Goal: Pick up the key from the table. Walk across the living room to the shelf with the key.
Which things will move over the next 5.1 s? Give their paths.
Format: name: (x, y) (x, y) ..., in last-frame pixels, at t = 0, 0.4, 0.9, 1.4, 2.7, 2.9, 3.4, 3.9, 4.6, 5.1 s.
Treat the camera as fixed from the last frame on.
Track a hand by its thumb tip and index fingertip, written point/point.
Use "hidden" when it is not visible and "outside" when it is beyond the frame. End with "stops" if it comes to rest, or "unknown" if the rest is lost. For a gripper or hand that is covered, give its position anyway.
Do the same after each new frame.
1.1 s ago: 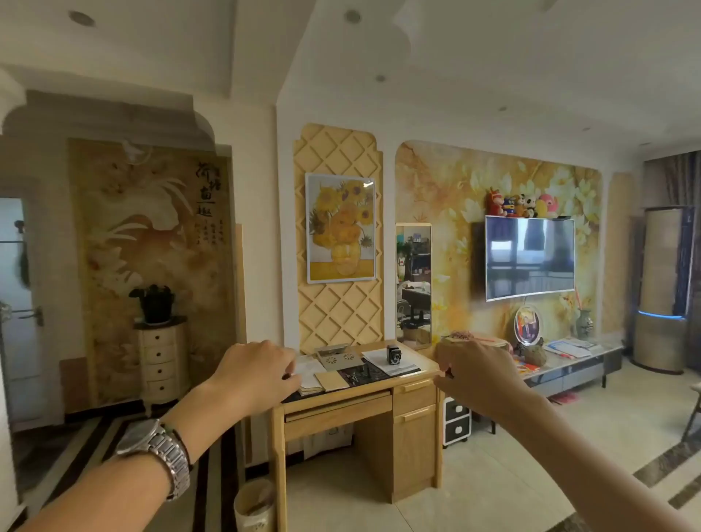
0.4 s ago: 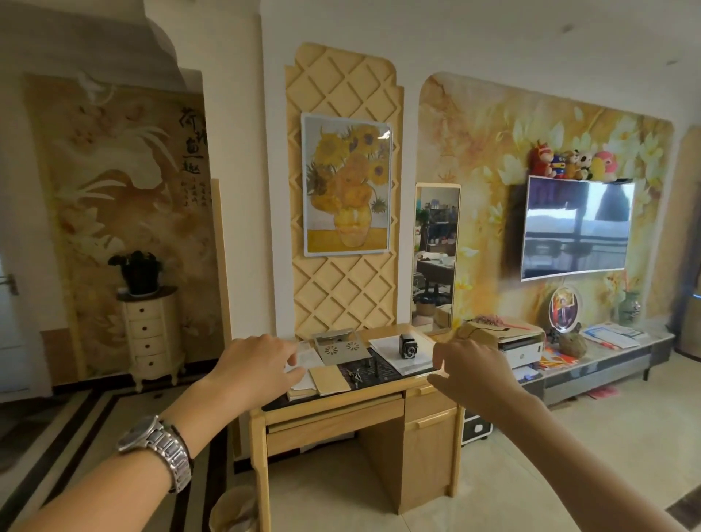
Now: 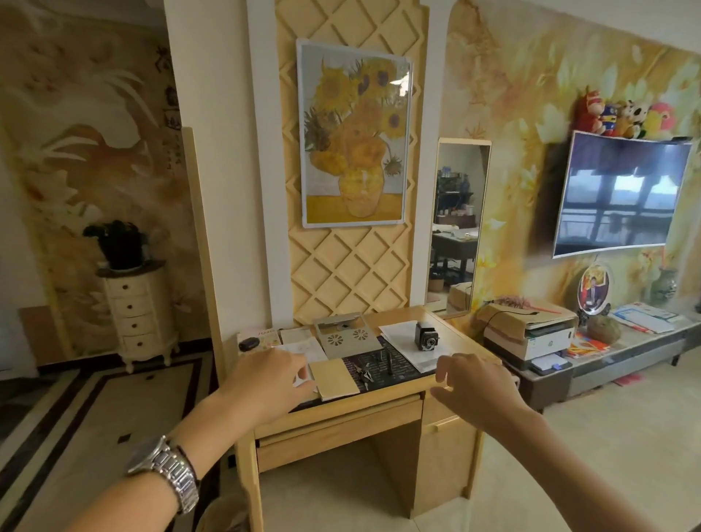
bunch of keys: (365, 376) (365, 376) (365, 376) (365, 376) (362, 365) (363, 357) (401, 321) (497, 335) hidden hidden
left hand: (317, 376)/(309, 374) (322, 331)/(318, 335) (341, 339)/(339, 343) (353, 357)/(350, 361) (350, 359)/(348, 362) (353, 352)/(350, 354) (387, 316)/(385, 318) (480, 318)/(484, 320) unknown
right hand: (425, 383)/(432, 376) (390, 344)/(394, 341) (377, 349)/(377, 347) (368, 368)/(370, 368) (367, 364)/(366, 366) (370, 353)/(370, 355) (407, 318)/(408, 317) (512, 327)/(512, 324) unknown

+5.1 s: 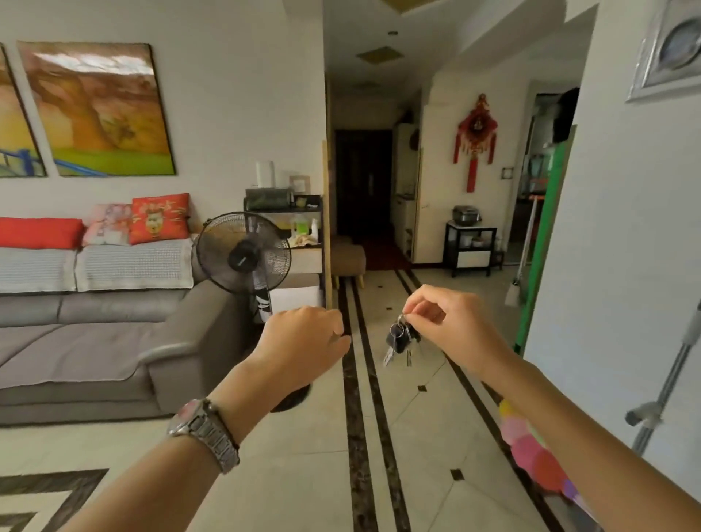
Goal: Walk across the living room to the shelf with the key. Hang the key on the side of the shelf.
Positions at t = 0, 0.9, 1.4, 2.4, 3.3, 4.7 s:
bunch of keys: (399, 339) (420, 228) (392, 216) (358, 210) (336, 220) (328, 227)
left hand: (350, 326)/(342, 327) (396, 226)/(391, 229) (372, 215)/(370, 217) (346, 212)/(343, 214) (330, 222)/(323, 217) (328, 225)/(322, 219)
right hand: (405, 318)/(406, 314) (422, 221)/(422, 218) (393, 210)/(393, 209) (358, 207)/(357, 207) (335, 219)/(334, 218) (325, 225)/(324, 225)

